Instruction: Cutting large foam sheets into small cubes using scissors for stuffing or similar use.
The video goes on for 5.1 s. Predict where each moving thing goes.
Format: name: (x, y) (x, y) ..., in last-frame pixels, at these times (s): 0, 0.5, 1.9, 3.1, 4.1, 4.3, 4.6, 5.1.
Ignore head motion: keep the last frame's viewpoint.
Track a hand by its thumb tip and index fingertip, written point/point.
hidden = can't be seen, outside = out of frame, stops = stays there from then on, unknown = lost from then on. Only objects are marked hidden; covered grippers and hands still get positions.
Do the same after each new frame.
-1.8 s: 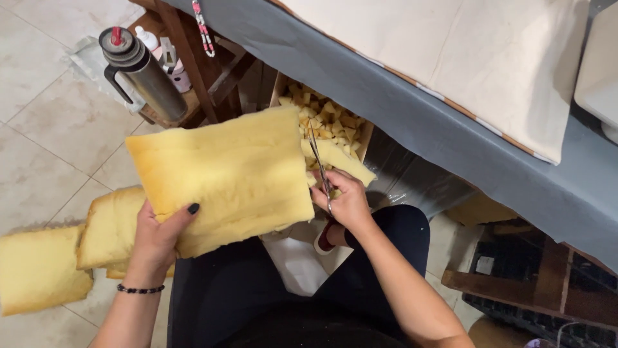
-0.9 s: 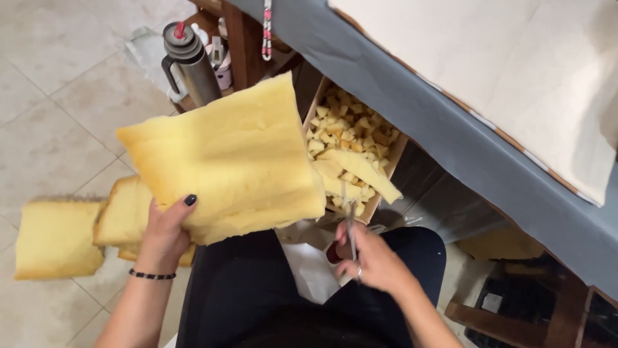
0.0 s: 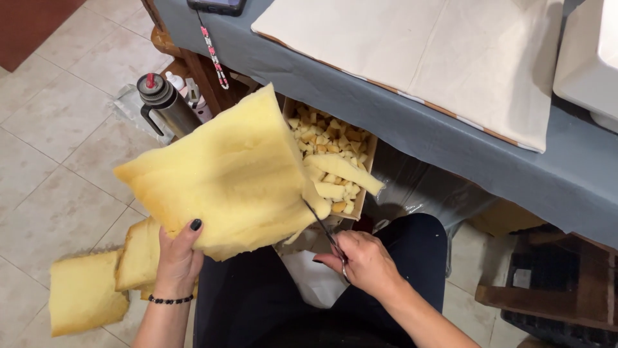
metal scissors: (328, 235) (345, 238) (422, 261) (456, 71) stops
large yellow foam sheet: (227, 176) (249, 193) (329, 246) (270, 240) (279, 246) (298, 250) (277, 247) (239, 241)
small yellow foam scrap: hidden hidden hidden hidden hidden hidden (452, 199) (314, 165)
left hand: (199, 221)/(187, 188) (228, 235)/(219, 205) (305, 248)/(311, 224) (301, 178)/(307, 140) (339, 232)/(341, 224) (349, 238)/(351, 234) (281, 245)/(287, 239) (216, 253)/(233, 231)
right hand: (316, 260)/(344, 257) (332, 279)/(347, 245) (409, 268)/(430, 250) (350, 260)/(326, 212) (359, 204)/(368, 209) (366, 204)/(373, 209) (438, 201)/(441, 207) (320, 179)/(325, 166)

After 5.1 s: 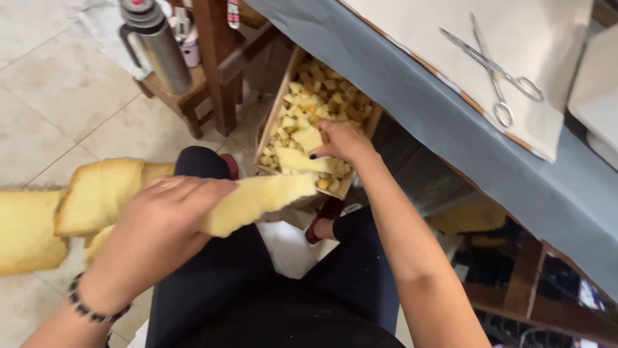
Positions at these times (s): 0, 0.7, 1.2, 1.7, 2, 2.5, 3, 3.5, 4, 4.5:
metal scissors: (490, 66) (490, 66) (498, 83) (547, 76) (393, 217) (377, 206) (383, 231) (381, 212) (386, 216) (396, 200)
large yellow foam sheet: (237, 205) (292, 178) (214, 161) (217, 188) (233, 186) (230, 195) (251, 216) (249, 214) (274, 217) (267, 182)
left hand: (208, 213)/(233, 193) (278, 185)/(278, 149) (184, 172)/(174, 116) (209, 171)/(212, 128) (242, 148)/(236, 136) (244, 152)/(246, 133) (275, 183)/(268, 167) (269, 176)/(277, 143) (291, 189)/(291, 167) (288, 166)/(290, 138)
right hand: (313, 155)/(320, 142) (493, 105)/(471, 100) (522, 125)/(515, 98) (533, 141)/(564, 104) (378, 263)/(393, 205) (367, 250)/(398, 227) (371, 275)/(373, 197) (372, 248)/(391, 222) (370, 256)/(379, 205) (386, 249)/(398, 199)

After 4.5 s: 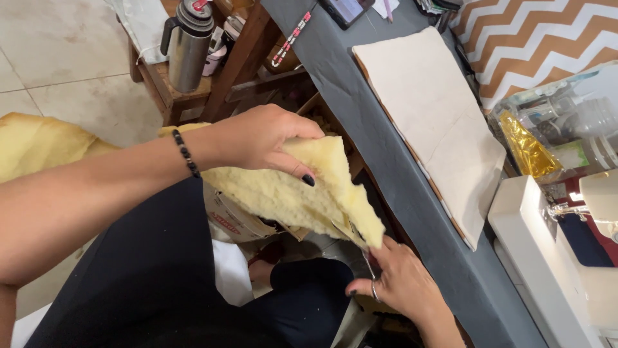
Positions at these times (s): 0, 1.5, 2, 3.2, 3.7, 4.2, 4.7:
metal scissors: (364, 248) (358, 260) (375, 284) (353, 239) (361, 256) (352, 240) (335, 239)
large yellow foam sheet: (285, 189) (282, 229) (292, 224) (288, 231) (283, 236) (277, 230) (272, 224)
left hand: (312, 181)/(315, 161) (322, 209)/(303, 198) (330, 190)/(336, 188) (334, 217)/(329, 216) (335, 216)/(334, 223) (331, 199)/(315, 199) (329, 205)/(312, 209)
right hand: (346, 289)/(363, 249) (340, 263)/(350, 243) (380, 271)/(362, 249) (340, 266)/(362, 248) (333, 279)/(347, 235) (335, 263)/(330, 231) (334, 269)/(344, 249)

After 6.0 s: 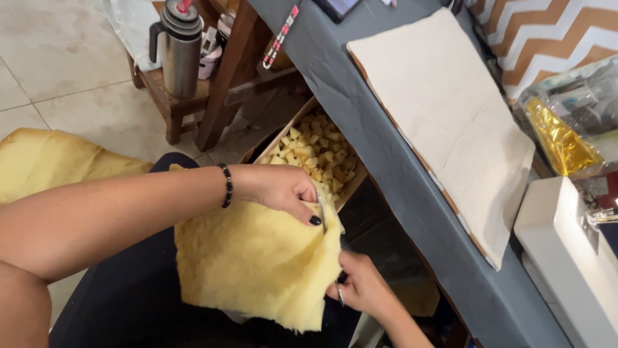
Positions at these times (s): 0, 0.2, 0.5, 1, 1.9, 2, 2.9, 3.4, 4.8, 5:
metal scissors: (328, 242) (312, 229) (309, 211) (294, 213) (328, 234) (333, 244) (318, 261) (319, 283) (311, 272) (291, 263)
large yellow foam sheet: (256, 256) (248, 247) (247, 231) (241, 220) (87, 103) (50, 113) outside stops
long yellow foam strip: hidden hidden (313, 256) (304, 248) (334, 178) (334, 178) (334, 178) (334, 178) (323, 180) (310, 180)
left hand: (320, 225)/(287, 205) (305, 222)/(279, 200) (294, 201)/(283, 203) (286, 191)/(277, 194) (31, 34)/(38, 38) outside (166, 333)/(192, 326) (189, 225)/(200, 202) (316, 180)/(316, 174) (300, 203)/(301, 200)
right hand: (317, 281)/(321, 271) (310, 275)/(313, 267) (303, 260)/(312, 268) (295, 239)/(300, 243) (329, 268)/(312, 262) (332, 267)/(320, 270) (295, 289)/(299, 291) (296, 315)/(301, 311) (294, 296)/(292, 283) (274, 284)/(275, 277)

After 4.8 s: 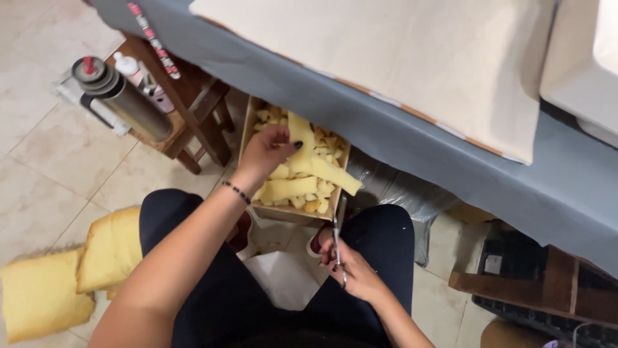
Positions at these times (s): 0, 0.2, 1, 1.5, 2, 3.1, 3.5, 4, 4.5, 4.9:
metal scissors: (337, 235) (309, 238) (310, 227) (300, 229) (305, 227) (302, 223) (300, 215) (293, 215) (312, 254) (341, 189)
long yellow foam strip: (301, 143) (284, 152) (278, 171) (282, 186) (275, 189) (283, 211) (288, 214) (278, 217) (245, 199) (275, 210)
left hand: (295, 146)/(292, 140) (288, 178)/(287, 176) (276, 190)/(273, 176) (284, 198)/(282, 186) (269, 187)/(262, 172) (272, 190)/(269, 182) (278, 196)/(276, 189) (286, 198)/(294, 197) (242, 174)/(244, 175) (299, 206)/(298, 195)
right hand: (329, 265)/(323, 254) (300, 265)/(302, 257) (300, 262)/(315, 263) (289, 267)/(303, 253) (296, 262)/(311, 258) (292, 260)/(304, 246) (289, 250)/(304, 245) (285, 253)/(295, 249) (319, 296)/(314, 282) (311, 207)/(318, 194)

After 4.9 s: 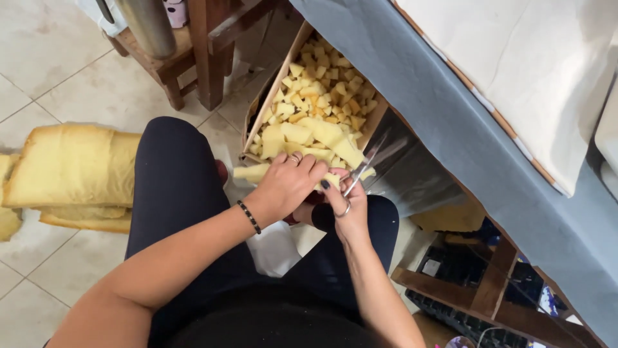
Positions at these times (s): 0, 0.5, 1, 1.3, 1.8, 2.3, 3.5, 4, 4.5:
metal scissors: (359, 172) (369, 153) (340, 154) (341, 141) (336, 137) (334, 137) (330, 132) (330, 138) (333, 132)
long yellow foam strip: (288, 175) (318, 157) (321, 130) (318, 109) (311, 108) (317, 105) stops
left hand: (314, 177)/(318, 167) (314, 171)/(317, 142) (309, 137)/(316, 113) (309, 118)/(310, 96) (301, 117)/(300, 98) (313, 118)/(314, 97) (318, 117)/(313, 102) (322, 122)/(313, 109) (319, 121)/(321, 89)
right hand: (326, 182)/(333, 170) (343, 157)/(348, 147) (325, 178)/(324, 180) (329, 158)/(334, 170) (330, 156)/(335, 166) (326, 157)/(327, 168) (323, 151)/(326, 162) (325, 159)/(323, 168) (323, 150)/(326, 161)

